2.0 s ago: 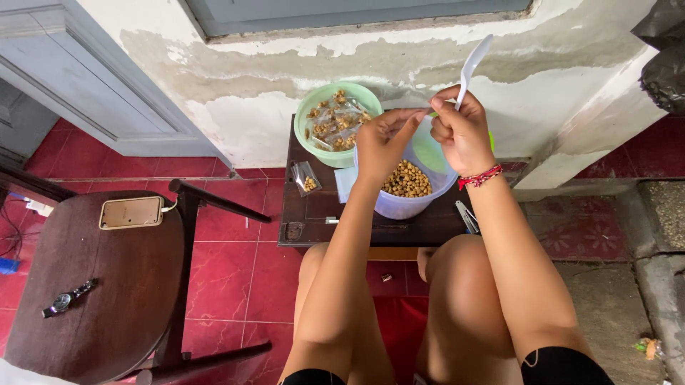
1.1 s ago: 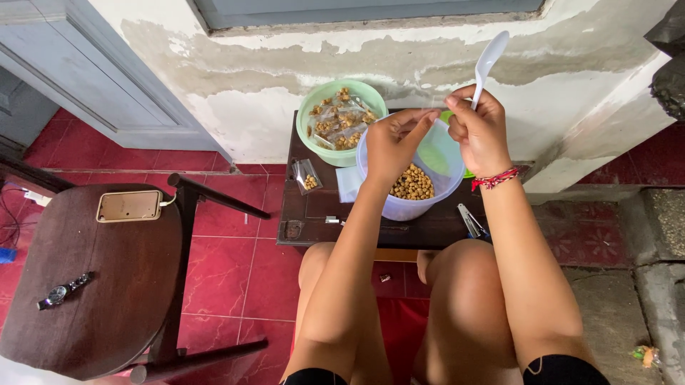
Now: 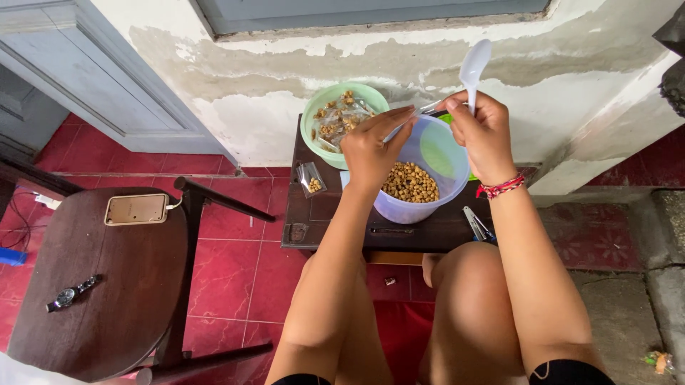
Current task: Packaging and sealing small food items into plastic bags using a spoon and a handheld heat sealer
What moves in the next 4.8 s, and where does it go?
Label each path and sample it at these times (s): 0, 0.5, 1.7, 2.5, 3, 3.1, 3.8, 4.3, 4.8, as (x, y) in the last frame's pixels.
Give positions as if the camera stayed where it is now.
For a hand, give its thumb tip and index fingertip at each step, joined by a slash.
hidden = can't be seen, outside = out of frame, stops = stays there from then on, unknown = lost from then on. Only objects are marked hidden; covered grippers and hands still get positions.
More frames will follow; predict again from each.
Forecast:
white plastic spoon: (471, 82) (457, 86) (442, 106) (445, 106) (456, 100) (458, 99) (447, 107) (453, 95) (412, 168)
small clear plastic bag: (422, 111) (420, 114) (416, 132) (411, 134) (404, 129) (405, 128) (406, 138) (393, 136) (394, 143)
left hand: (410, 116)/(414, 112) (415, 117)/(422, 111) (422, 139)/(418, 121) (410, 133)/(413, 120) (390, 140)/(390, 106) (387, 140)/(385, 106) (403, 154)/(397, 129) (381, 149)/(376, 138) (388, 163)/(378, 150)
right hand: (448, 102)/(440, 105) (438, 111)/(429, 113) (418, 147)/(419, 129) (420, 137)/(423, 123) (429, 133)/(433, 118) (430, 134)/(434, 117) (424, 146)/(428, 126) (469, 109)/(465, 115) (422, 161)/(424, 166)

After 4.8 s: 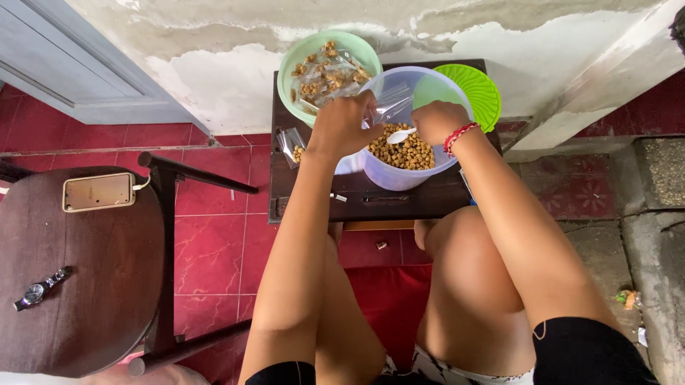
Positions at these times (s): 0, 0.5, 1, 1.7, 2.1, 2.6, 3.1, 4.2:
white plastic spoon: (407, 133) (420, 163) (399, 155) (434, 116) (455, 106) (473, 65) (470, 64) (455, 93)
small clear plastic bag: (390, 106) (389, 105) (390, 101) (397, 78) (410, 78) (404, 84) (410, 82) (396, 65)
left hand: (383, 129)/(371, 114) (385, 132)/(371, 115) (389, 127)/(372, 115) (397, 105)/(385, 97) (407, 104)/(394, 96) (405, 111)/(388, 101) (412, 111)/(397, 101) (410, 98)/(392, 85)
right hand: (418, 124)/(419, 130) (425, 153)/(430, 149) (410, 146)/(409, 152) (452, 114)/(451, 120) (474, 106)/(472, 109) (496, 72)/(491, 75) (492, 72)/(491, 75) (477, 96)/(474, 97)

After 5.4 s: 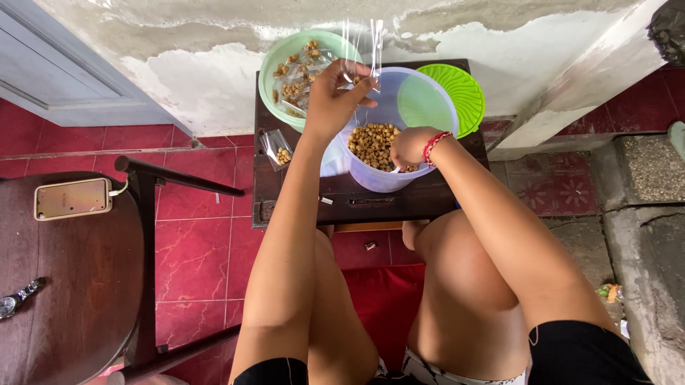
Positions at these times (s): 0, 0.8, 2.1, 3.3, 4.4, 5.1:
white plastic spoon: (398, 169) (399, 136) (446, 65) (442, 62) (442, 60) (394, 159)
small clear plastic bag: (362, 58) (370, 60) (389, 92) (393, 97) (397, 98) (387, 80)
left hand: (373, 80)/(367, 77) (373, 82)/(371, 78) (395, 122)/(391, 110) (396, 125)/(396, 113) (395, 122)/(394, 115) (384, 105)/(389, 91)
right hand: (413, 154)/(405, 173) (420, 130)/(413, 139) (465, 69)/(468, 78) (463, 68)/(466, 74) (463, 66)/(466, 73) (407, 146)/(406, 154)

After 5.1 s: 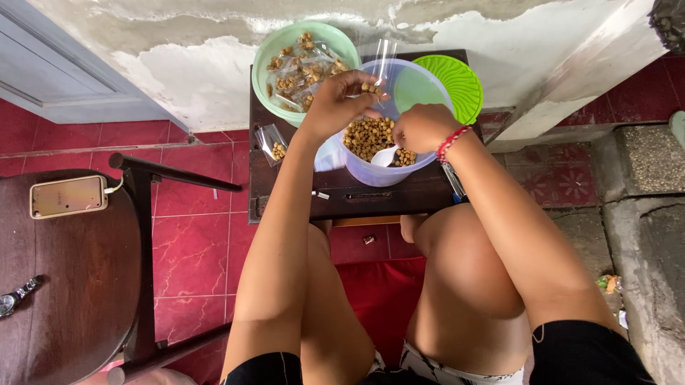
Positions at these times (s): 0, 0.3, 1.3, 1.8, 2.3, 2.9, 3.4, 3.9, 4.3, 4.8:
left hand: (377, 97)/(382, 82) (374, 98)/(376, 90) stops
right hand: (402, 139)/(401, 147) (408, 143)/(397, 161) (403, 152)/(400, 164) (393, 154)/(391, 161) (393, 151)/(389, 159) (392, 157)/(387, 165) (396, 144)/(394, 153) (414, 148)/(406, 163) (395, 153)/(395, 163) (399, 154)/(399, 164)

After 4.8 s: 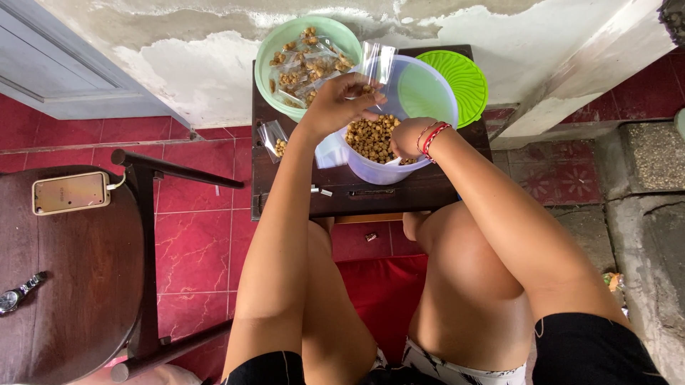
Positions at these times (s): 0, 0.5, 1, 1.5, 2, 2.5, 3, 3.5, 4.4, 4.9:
white plastic spoon: (395, 161) (389, 160) (395, 139) (443, 87) (445, 54) (440, 52) (441, 53) (441, 52) (443, 54) (450, 42)
small clear plastic bag: (376, 71) (374, 70) (380, 65) (384, 56) (396, 80) stops
left hand: (381, 100)/(381, 89) (380, 99)/(380, 89) (385, 92)/(385, 83) (396, 85)/(394, 73) (399, 108)/(398, 99) (400, 113)/(401, 105) (400, 112)/(400, 104) (401, 113)/(401, 103) (399, 113)/(399, 94) (400, 111)/(395, 103)
right hand: (404, 151)/(404, 161) (401, 148)/(401, 160) (408, 130)/(408, 137) (457, 82)/(457, 88) (466, 56)/(467, 66) (456, 55)/(459, 58) (456, 54)/(458, 60) (456, 55)/(461, 59) (459, 56)/(464, 64) (474, 52)/(469, 55)

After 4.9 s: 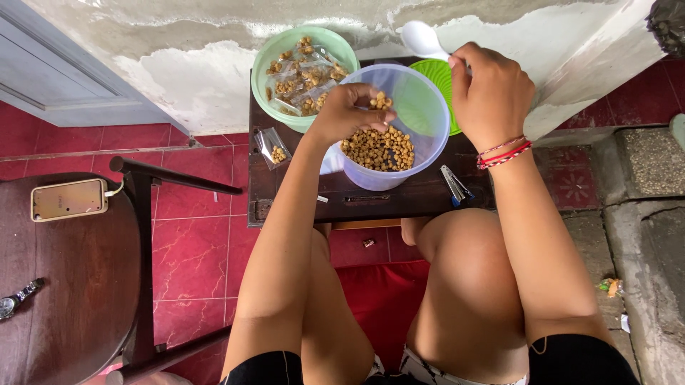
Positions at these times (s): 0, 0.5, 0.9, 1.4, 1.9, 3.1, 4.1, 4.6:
white plastic spoon: (438, 52) (433, 46) (424, 54) (418, 70) (395, 113) (383, 118) stops
small clear plastic bag: (386, 87) (344, 51) (291, 55) (262, 94) (262, 110) (275, 156) stops
left hand: (391, 119)/(386, 111) (354, 61)/(362, 56) (290, 77)/(302, 63) (246, 92)/(267, 89) (249, 116)/(265, 108) (277, 161)/(264, 160) (324, 173)/(322, 169) (325, 165)/(324, 167)
right hand: (461, 62)/(456, 65) (449, 58)/(455, 68) (440, 65)/(446, 73) (436, 77)/(444, 83) (410, 113)/(414, 117) (395, 114)/(401, 121) stops

